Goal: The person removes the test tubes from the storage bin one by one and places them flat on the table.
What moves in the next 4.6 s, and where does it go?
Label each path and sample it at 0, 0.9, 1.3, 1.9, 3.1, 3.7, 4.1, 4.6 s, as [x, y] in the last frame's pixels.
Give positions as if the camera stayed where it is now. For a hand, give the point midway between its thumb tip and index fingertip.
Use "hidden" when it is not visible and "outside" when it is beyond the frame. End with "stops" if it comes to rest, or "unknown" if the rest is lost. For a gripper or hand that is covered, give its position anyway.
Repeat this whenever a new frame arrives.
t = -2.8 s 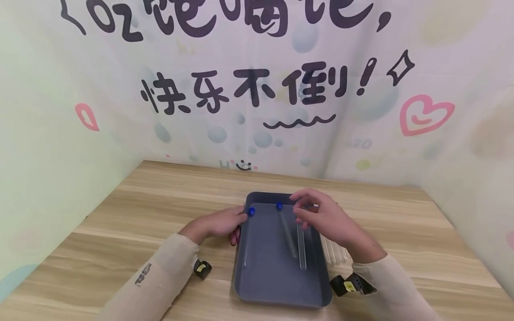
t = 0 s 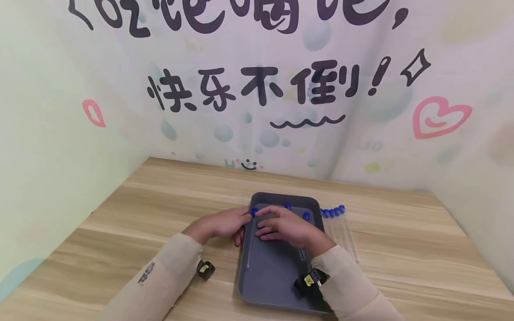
clear test tube with blue cap: [251, 239] [250, 248] [252, 245] [257, 235] [281, 220] [315, 222] [330, 219] [346, 218]
right hand: [259, 219] [253, 230] [254, 229] [257, 223] [276, 208] [311, 210] [326, 208] [340, 207]

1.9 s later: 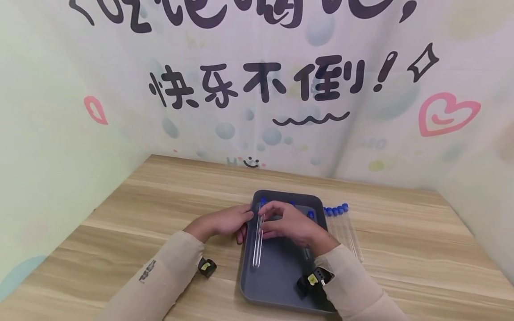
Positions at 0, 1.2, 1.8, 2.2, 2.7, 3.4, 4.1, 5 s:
clear test tube with blue cap: [259, 234] [283, 219] [319, 221] [334, 219] [350, 218] [363, 226] [362, 234] [360, 236]
right hand: [259, 221] [279, 206] [314, 209] [330, 207] [344, 205] [356, 215] [355, 223] [353, 226]

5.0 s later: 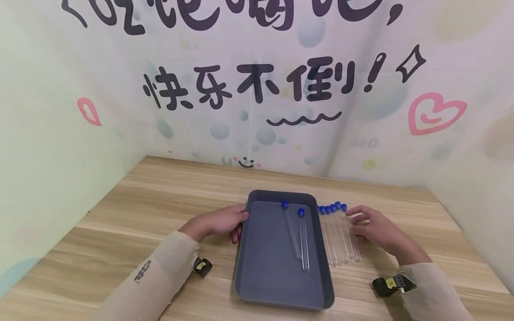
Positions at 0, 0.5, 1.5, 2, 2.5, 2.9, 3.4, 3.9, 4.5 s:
clear test tube with blue cap: [292, 232] [292, 232] [292, 232] [292, 232] [292, 232] [292, 232] [291, 231] [283, 232] [280, 232]
clear test tube with blue cap: [304, 240] [304, 240] [304, 240] [304, 240] [304, 240] [304, 240] [304, 240] [302, 247] [302, 251]
right hand: [346, 223] [346, 214] [311, 200] [294, 197] [281, 198] [281, 203] [284, 206] [279, 210] [275, 216]

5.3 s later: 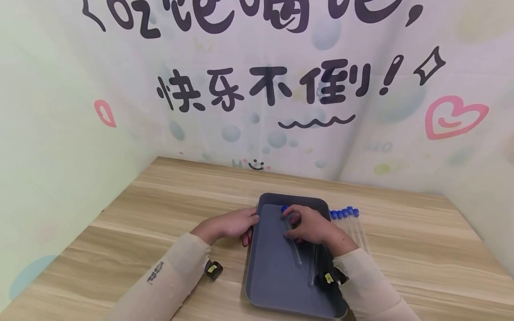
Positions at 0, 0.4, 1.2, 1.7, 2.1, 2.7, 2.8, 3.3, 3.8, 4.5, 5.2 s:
clear test tube with blue cap: [292, 236] [292, 236] [295, 234] [294, 231] [291, 229] [293, 218] [293, 217] [295, 214] [306, 205] [328, 211] [342, 219]
right hand: [283, 225] [284, 225] [285, 224] [286, 221] [284, 219] [286, 209] [287, 208] [290, 206] [300, 196] [322, 202] [336, 210]

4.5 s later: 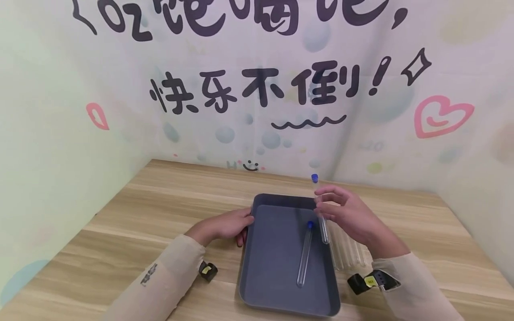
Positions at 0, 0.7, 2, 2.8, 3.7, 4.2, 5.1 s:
clear test tube with blue cap: [320, 210] [335, 217] [348, 218] [357, 220] [366, 225] [367, 228] [364, 233]
right hand: [314, 201] [328, 209] [338, 206] [350, 207] [357, 211] [358, 215] [356, 218]

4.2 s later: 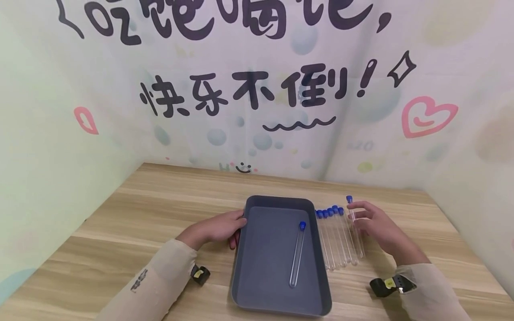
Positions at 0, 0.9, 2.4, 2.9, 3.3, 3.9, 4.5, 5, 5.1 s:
clear test tube with blue cap: [356, 227] [353, 232] [354, 241] [354, 241] [354, 241] hidden hidden hidden hidden
right hand: [349, 214] [347, 217] [334, 208] [327, 207] [322, 210] [315, 212] [310, 214] [302, 214] [299, 215]

